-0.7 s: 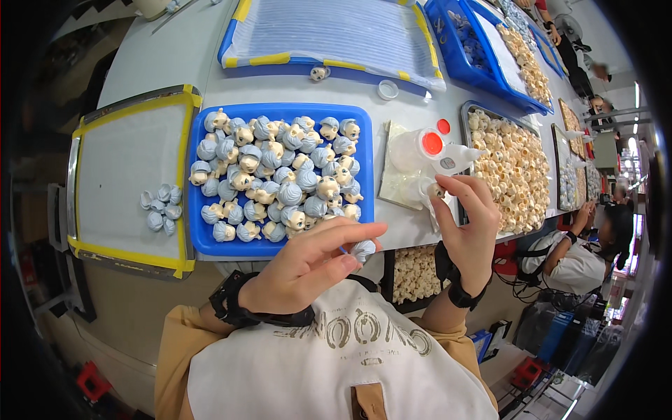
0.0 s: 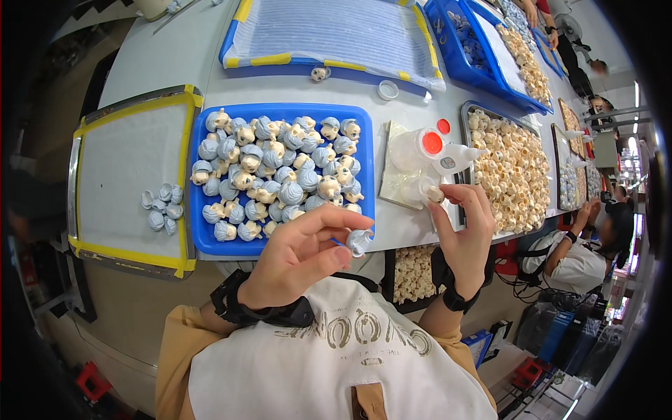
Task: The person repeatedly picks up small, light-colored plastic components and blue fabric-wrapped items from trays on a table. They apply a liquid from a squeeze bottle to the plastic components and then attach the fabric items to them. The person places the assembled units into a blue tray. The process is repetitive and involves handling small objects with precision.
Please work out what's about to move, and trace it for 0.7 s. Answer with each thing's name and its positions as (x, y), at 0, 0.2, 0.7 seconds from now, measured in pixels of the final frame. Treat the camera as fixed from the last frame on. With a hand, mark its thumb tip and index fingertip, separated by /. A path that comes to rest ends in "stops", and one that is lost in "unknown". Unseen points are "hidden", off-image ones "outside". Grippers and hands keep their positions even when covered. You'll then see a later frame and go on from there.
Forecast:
light blue doll hair piece: (359, 241) (358, 240) (351, 256)
cream plastic doll head: (435, 193) (447, 197) (371, 262)
left hand: (344, 256)/(363, 224) (344, 253)/(361, 218) (339, 238)/(353, 235)
right hand: (438, 205)/(446, 190) (441, 211)/(455, 195) (378, 272)/(379, 251)

